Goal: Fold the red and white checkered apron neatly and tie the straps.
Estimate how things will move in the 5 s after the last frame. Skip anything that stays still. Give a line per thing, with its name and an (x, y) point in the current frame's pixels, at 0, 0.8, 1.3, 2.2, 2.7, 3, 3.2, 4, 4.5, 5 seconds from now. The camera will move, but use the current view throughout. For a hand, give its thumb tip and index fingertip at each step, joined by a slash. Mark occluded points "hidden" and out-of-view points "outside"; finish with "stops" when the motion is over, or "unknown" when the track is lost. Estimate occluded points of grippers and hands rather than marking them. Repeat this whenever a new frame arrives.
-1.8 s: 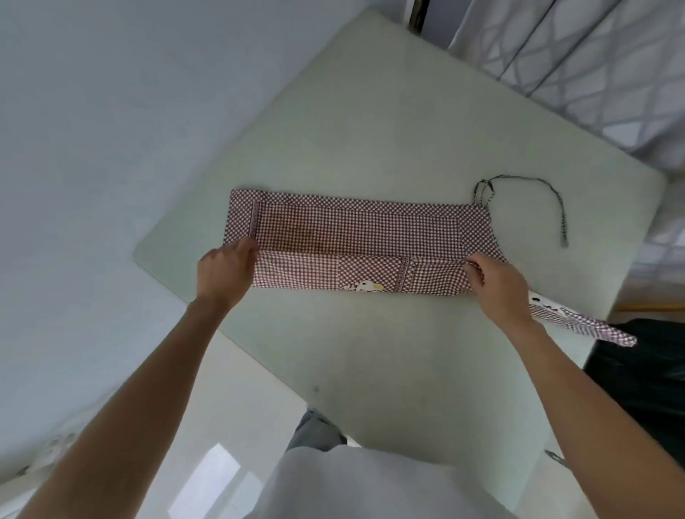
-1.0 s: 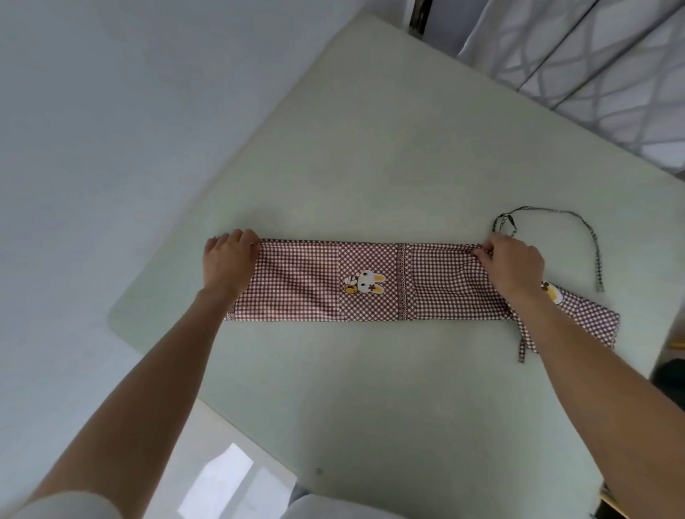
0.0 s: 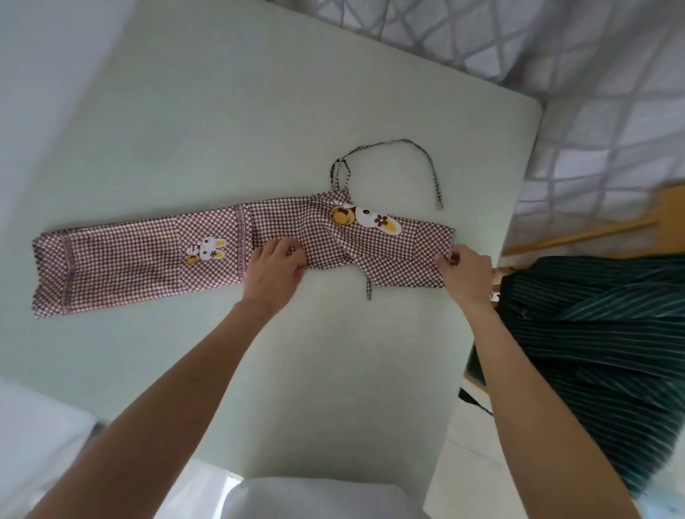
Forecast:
red and white checkered apron: (252, 241) (271, 260) (295, 265) (246, 270) (333, 250) (340, 256) (333, 259) (362, 270) (364, 270) (355, 289)
left hand: (302, 269)/(299, 263) (353, 287)/(340, 248) (132, 288)/(109, 277) (88, 232)/(84, 223) (333, 292)/(337, 276) (257, 298)/(227, 284) (267, 285)/(227, 273) (259, 303)/(279, 282) (273, 235)/(280, 218) (274, 362)/(278, 341)
right hand: (438, 255)/(446, 256) (463, 255)/(478, 249) (237, 284)/(236, 265) (205, 266)/(242, 232) (367, 275)/(375, 269) (339, 264)/(368, 264) (338, 265)/(365, 262) (465, 265)/(474, 264) (361, 308)/(366, 293) (385, 321)/(384, 302)

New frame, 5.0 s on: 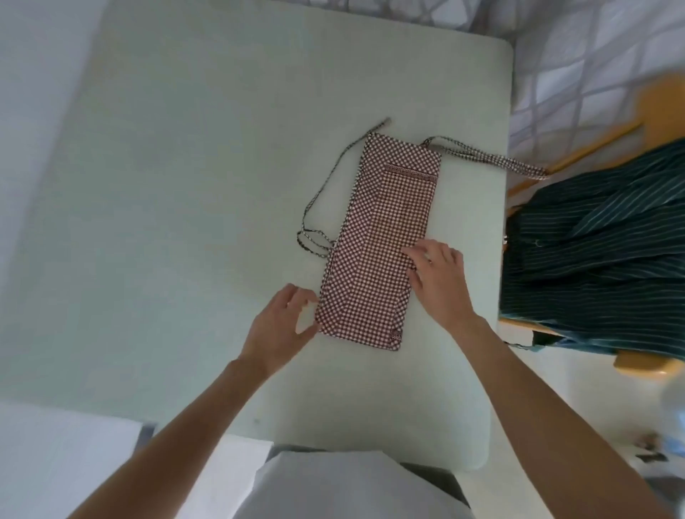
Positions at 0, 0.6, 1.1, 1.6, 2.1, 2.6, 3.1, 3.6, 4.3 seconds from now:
red and white checkered apron: (379, 242) (389, 269) (418, 250) (415, 244) (417, 245) (410, 245) (407, 221) (413, 218) (398, 255)
left hand: (317, 328)/(316, 306) (346, 347)/(345, 342) (372, 204)/(376, 198) (380, 195)/(378, 193) (416, 258)/(405, 238) (390, 294)/(384, 267) (375, 216)/(362, 222) (393, 215)/(385, 203) (389, 276)/(378, 248)
right hand: (413, 269)/(409, 252) (420, 321)/(414, 296) (458, 270)/(454, 269) (458, 260)/(459, 255) (450, 266)/(442, 250) (458, 280)/(445, 265) (453, 209)/(447, 210) (444, 214)/(442, 187) (425, 274)/(430, 258)

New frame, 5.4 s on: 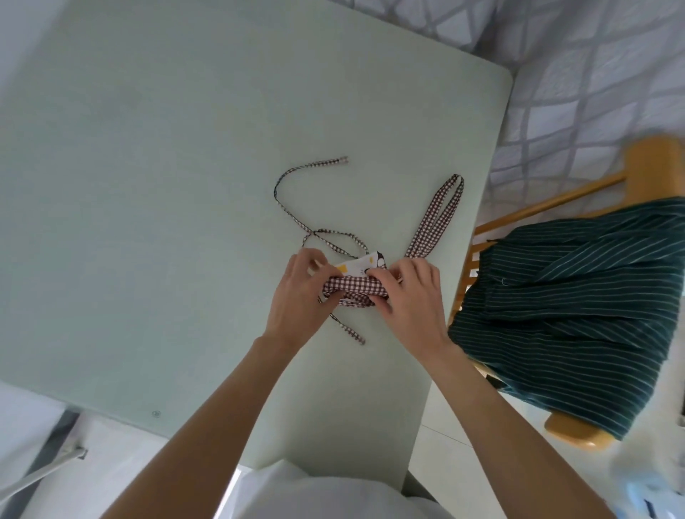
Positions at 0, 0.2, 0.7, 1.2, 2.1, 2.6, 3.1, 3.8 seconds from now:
red and white checkered apron: (354, 281) (356, 298) (377, 230) (374, 296) (257, 265) (276, 344) (213, 261) (273, 216)
left hand: (338, 290)/(334, 273) (338, 307)/(339, 289) (328, 262)/(352, 260) (297, 336)/(301, 330) (242, 343)/(261, 332) (191, 327)/(194, 322) (190, 286)/(189, 277) (258, 243)/(257, 237)
right hand: (376, 293)/(376, 268) (371, 307)/(373, 282) (386, 251)/(386, 238) (400, 291)/(402, 279) (278, 301)/(276, 272) (305, 337)/(314, 324) (231, 277)/(232, 264) (286, 236)/(284, 230)

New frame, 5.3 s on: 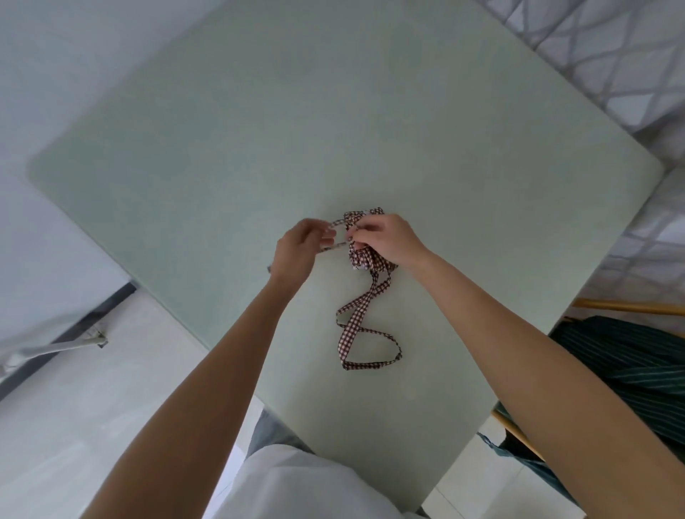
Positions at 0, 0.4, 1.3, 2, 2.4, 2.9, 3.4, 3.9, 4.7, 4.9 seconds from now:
red and white checkered apron: (365, 244) (360, 247) (346, 228) (343, 227) (340, 237) (327, 228) (330, 225) (335, 239) (326, 232) (327, 235)
left hand: (314, 230)/(328, 226) (345, 244)/(349, 237) (331, 238)/(331, 236) (273, 221)/(275, 237) (287, 235)/(284, 251) (294, 253)/(294, 246) (324, 202)/(333, 179) (326, 240)/(325, 228) (320, 254)/(321, 246) (307, 251)/(307, 249)
right hand: (350, 233)/(344, 238) (354, 244)/(348, 239) (344, 245)/(343, 242) (342, 246)/(338, 240) (343, 244)/(344, 245) (330, 224)/(331, 216) (316, 235)/(323, 243) (318, 236)/(339, 222) (331, 254)/(337, 253) (345, 250)/(350, 252)

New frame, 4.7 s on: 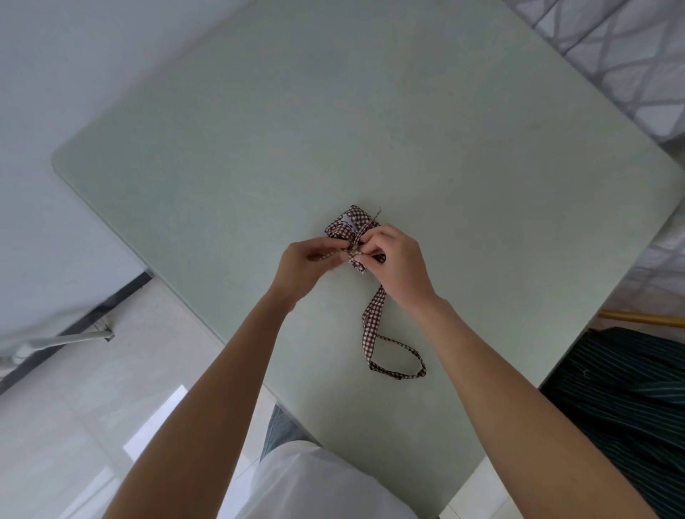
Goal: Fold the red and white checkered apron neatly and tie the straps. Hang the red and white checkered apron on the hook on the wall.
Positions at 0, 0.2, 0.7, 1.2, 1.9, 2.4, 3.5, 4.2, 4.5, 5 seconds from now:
red and white checkered apron: (353, 233) (354, 236) (357, 234) (371, 253) (369, 439) outside hidden hidden hidden hidden
left hand: (347, 256)/(348, 247) (332, 252)/(333, 250) (329, 245)/(328, 236) (377, 377)/(387, 360) (277, 274)/(272, 280) unknown
right hand: (357, 256)/(363, 255) (371, 252)/(377, 255) (370, 254)/(372, 249) (433, 380)/(422, 374) (385, 274)/(426, 287) unknown

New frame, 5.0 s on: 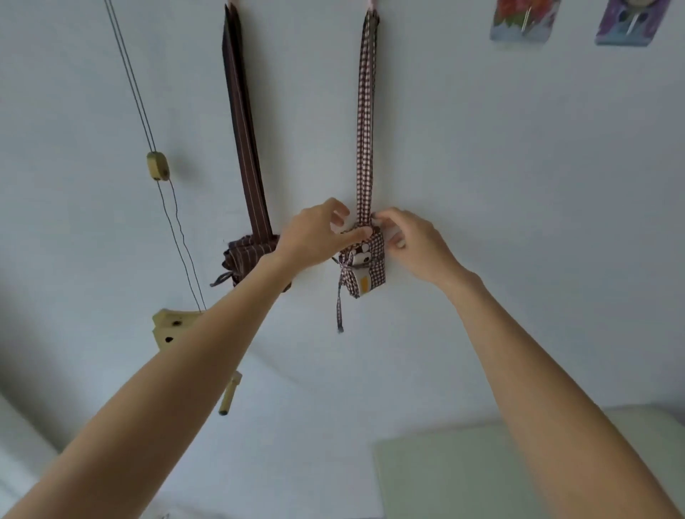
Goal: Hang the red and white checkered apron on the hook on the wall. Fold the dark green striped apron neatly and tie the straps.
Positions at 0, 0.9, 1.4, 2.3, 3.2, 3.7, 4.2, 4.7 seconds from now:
red and white checkered apron: (362, 262) (343, 256) hidden hidden hidden hidden hidden hidden
left hand: (369, 229)/(350, 215) (361, 275)/(363, 274) outside unknown
right hand: (386, 243)/(373, 221) (403, 285)/(404, 278) outside unknown

